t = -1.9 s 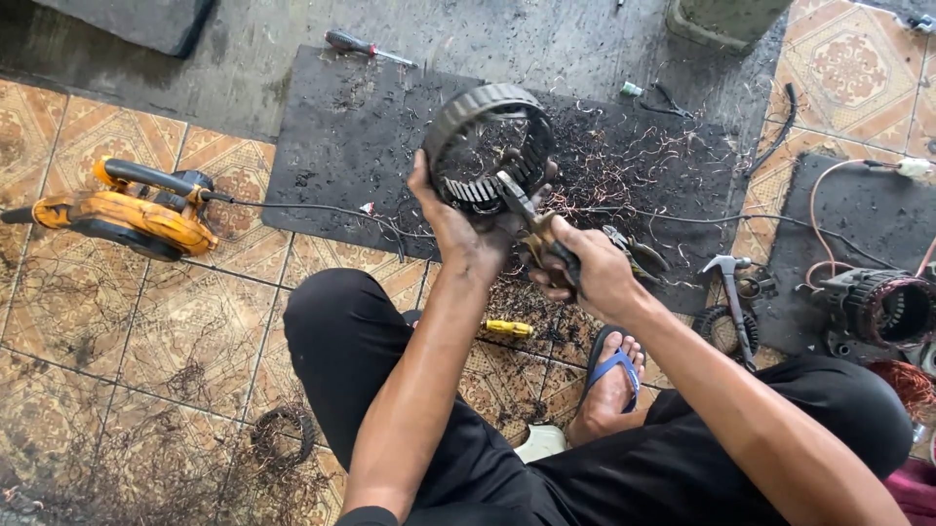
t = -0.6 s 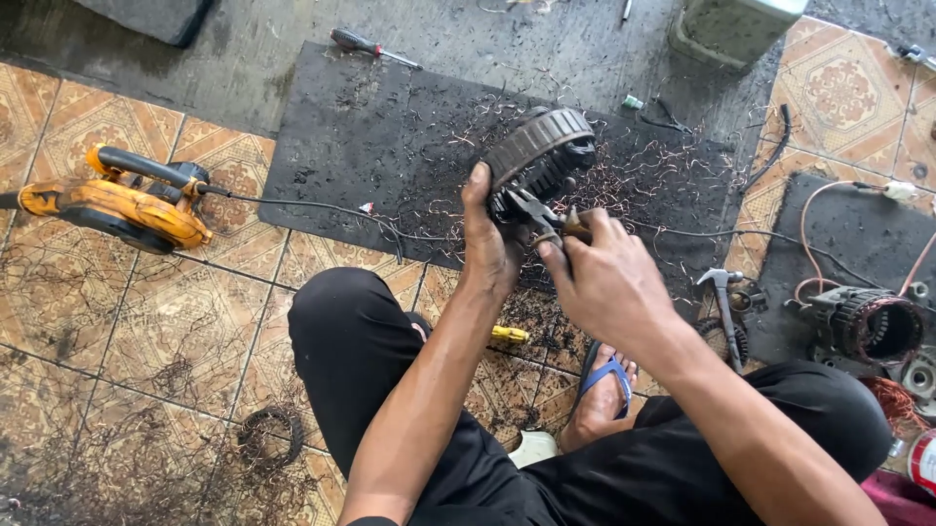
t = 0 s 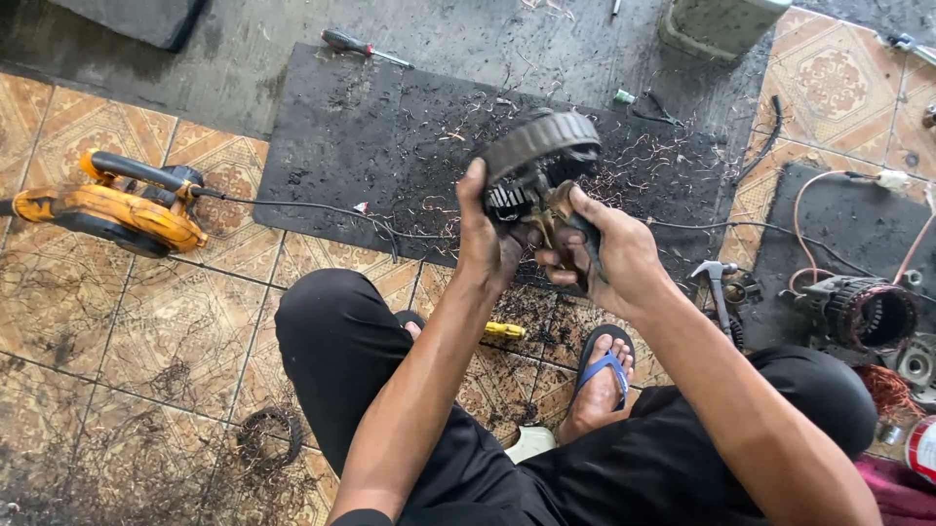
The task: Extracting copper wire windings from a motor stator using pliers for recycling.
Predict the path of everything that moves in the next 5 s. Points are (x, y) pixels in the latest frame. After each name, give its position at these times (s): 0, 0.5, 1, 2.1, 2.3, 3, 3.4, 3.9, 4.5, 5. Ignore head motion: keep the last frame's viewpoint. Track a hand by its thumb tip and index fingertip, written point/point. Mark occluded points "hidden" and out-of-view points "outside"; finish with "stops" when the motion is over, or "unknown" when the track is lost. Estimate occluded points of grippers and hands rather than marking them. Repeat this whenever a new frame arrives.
gray slotted metal stator ring: (537, 164) (516, 157) (563, 174) (630, 219) (602, 228) (555, 171) (548, 167) (532, 160) (546, 170) (538, 164)
pliers with worn yellow and black handles: (560, 229) (539, 237) (579, 214) (665, 175) (611, 191) (574, 226) (567, 206) (547, 210) (570, 228) (551, 211)
left hand: (472, 150)/(514, 149) (445, 151)/(487, 149) (487, 157)/(553, 168) (548, 193)/(603, 213) (588, 210)/(599, 227) (499, 172)/(526, 176) (489, 164)/(526, 167) (480, 161)/(509, 161) (500, 160)/(521, 167) (493, 168)/(513, 174)
right hand: (574, 191)/(553, 219) (535, 262)/(541, 282) (604, 169)/(603, 209) (672, 209)/(692, 190) (640, 243)/(642, 193) (611, 182)/(605, 229) (573, 208)/(557, 244) (534, 220)/(549, 226) (583, 200)/(567, 224) (554, 211)/(549, 251)

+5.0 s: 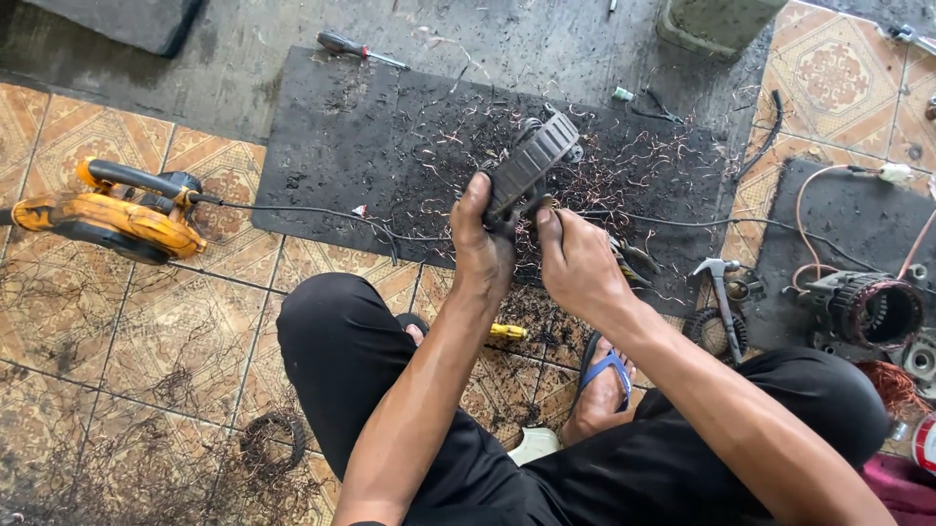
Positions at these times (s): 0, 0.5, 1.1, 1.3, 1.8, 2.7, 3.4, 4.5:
gray slotted metal stator ring: (529, 167) (524, 166) (521, 167) (516, 166) (492, 165) (498, 161) (501, 166) (517, 170)
pliers with worn yellow and black handles: (544, 213) (541, 208) (544, 210) (537, 206) (523, 223) (529, 227) (562, 216) (555, 218)
left hand: (483, 173)/(505, 177) (464, 162)/(498, 160) (448, 158)/(491, 147) (445, 164)/(483, 155) (431, 150)/(470, 152) (433, 154)/(473, 152) (440, 154)/(480, 154) (451, 155)/(483, 157)
right hand: (548, 213)/(544, 253) (554, 213)/(539, 254) (554, 220)/(531, 258) (541, 215)/(527, 249) (516, 242)/(534, 251) (532, 236)/(535, 254) (572, 213)/(581, 260) (565, 203)/(561, 248)

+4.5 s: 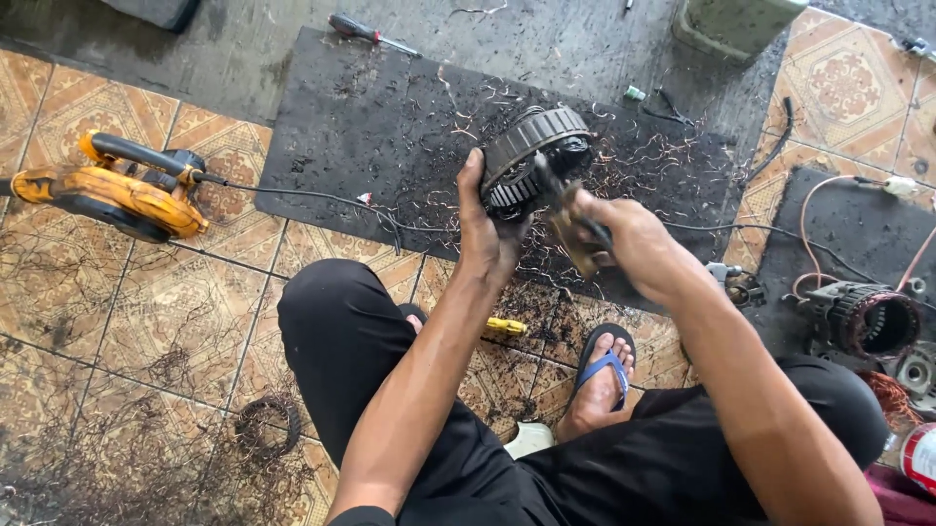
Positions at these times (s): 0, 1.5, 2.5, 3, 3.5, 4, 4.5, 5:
gray slotted metal stator ring: (534, 162) (524, 151) (544, 158) (502, 148) (606, 195) (580, 242) (542, 151) (582, 176)
pliers with worn yellow and black handles: (569, 212) (559, 200) (563, 199) (613, 211) (712, 150) (586, 205) (632, 228) (599, 234)
left hand: (469, 143)/(499, 147) (461, 135)/(504, 137) (462, 144)/(532, 155) (423, 148)/(502, 145) (526, 182)/(611, 180) (576, 209)/(572, 229) (481, 144)/(525, 155) (551, 193)/(543, 157)
right hand: (580, 197)/(574, 242) (574, 184)/(557, 230) (587, 171)/(566, 198) (589, 266)/(609, 267) (658, 199)/(684, 177) (604, 250)/(619, 219) (667, 225)/(632, 249) (622, 171)/(613, 208)

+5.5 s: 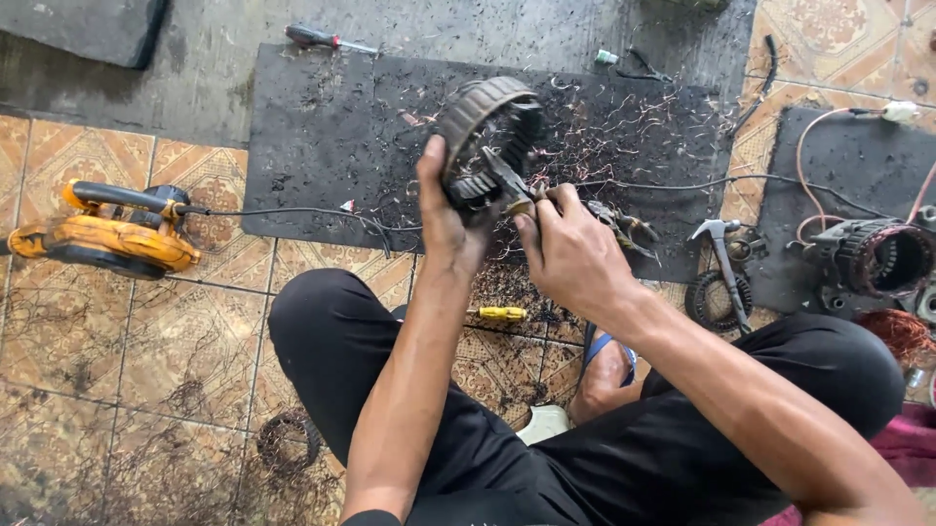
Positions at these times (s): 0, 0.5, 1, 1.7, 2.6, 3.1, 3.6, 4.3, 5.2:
gray slotted metal stator ring: (490, 142) (492, 136) (496, 132) (488, 136) (498, 143) (508, 157) (503, 148) (477, 139) (464, 131)
pliers with worn yellow and black handles: (524, 199) (533, 206) (542, 200) (509, 193) (545, 203) (537, 206) (536, 207) (539, 188) (519, 213)
left hand: (434, 128)/(470, 117) (436, 131)/(466, 125) (430, 138)/(463, 132) (446, 122)/(456, 133) (448, 145)/(471, 139) (473, 163)/(484, 160) (459, 145)/(482, 152) (412, 130)/(459, 130) (371, 137)/(477, 118)
right hand: (521, 216)/(535, 230) (546, 182)/(553, 222) (572, 174)/(578, 212) (515, 191)/(506, 226) (548, 231)/(569, 233) (548, 197)/(546, 243) (550, 182)/(558, 217) (547, 187)/(557, 231) (536, 186)/(521, 207)

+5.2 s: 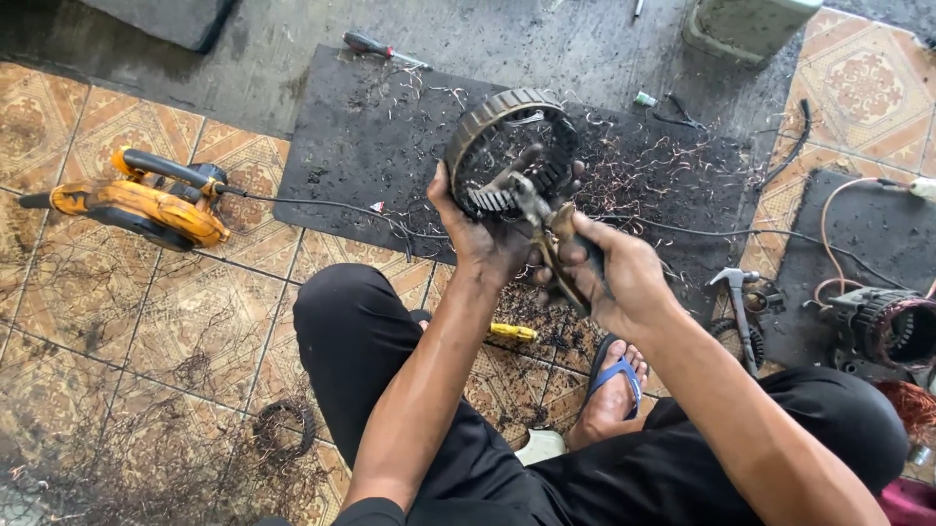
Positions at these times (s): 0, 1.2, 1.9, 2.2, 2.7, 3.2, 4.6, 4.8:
gray slotted metal stator ring: (512, 153) (538, 179) (503, 162) (564, 202) (604, 240) (570, 209) (505, 158) (506, 171)
pliers with worn yellow and black handles: (553, 237) (550, 247) (633, 221) (656, 151) (625, 200) (689, 209) (530, 236) (523, 229)
left hand: (426, 149)/(525, 143) (463, 162)/(511, 156) (430, 182)/(515, 143) (479, 203)/(578, 177) (549, 208)/(590, 231) (534, 186)/(555, 204) (443, 143)/(479, 147) (450, 145)/(489, 149)
right hand: (572, 214)/(555, 231) (547, 235)/(545, 278) (629, 263)/(641, 279) (593, 218)/(625, 184) (645, 243)/(647, 208) (651, 275)/(655, 239) (521, 261)/(542, 261) (520, 241)/(527, 257)

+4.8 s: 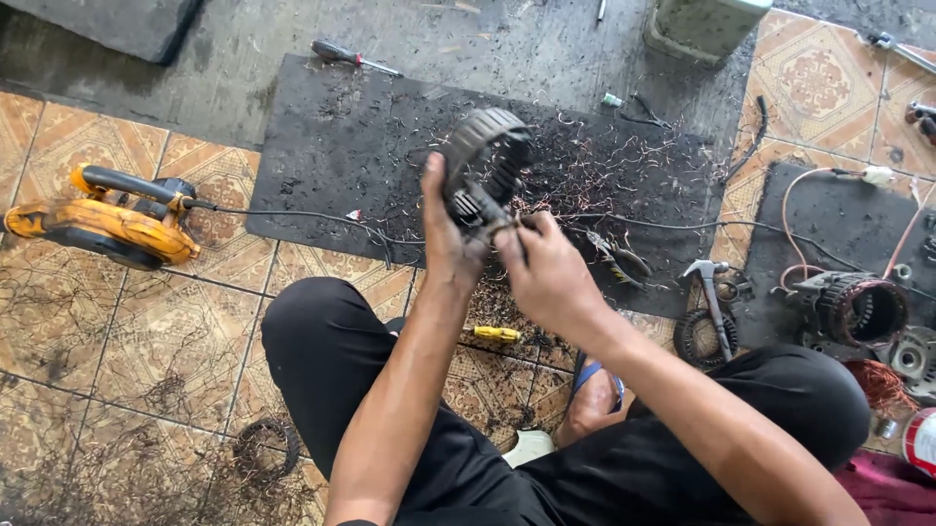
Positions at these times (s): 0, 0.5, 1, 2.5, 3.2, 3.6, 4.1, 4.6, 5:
gray slotted metal stator ring: (486, 169) (497, 163) (524, 169) (494, 165) (517, 178) (486, 158) (491, 149) (505, 165) (513, 166)
pliers with worn yellow and black handles: (505, 226) (547, 230) (538, 232) (523, 219) (540, 232) (540, 235) (534, 224) (534, 216) (544, 225)
left hand: (429, 144)/(467, 149) (444, 158)/(471, 162) (478, 163)/(502, 171) (451, 154)/(473, 169) (498, 174)/(490, 189) (421, 145)/(464, 153) (432, 134)/(467, 140) (454, 154)/(489, 166) (465, 159)/(492, 172)
right hand: (502, 239)/(510, 255) (551, 244)/(557, 266) (539, 264)/(553, 265) (533, 234)/(546, 273) (535, 257)/(553, 266) (556, 218)/(548, 260) (545, 197)/(548, 248) (543, 237)/(563, 278) (543, 249)/(561, 271)

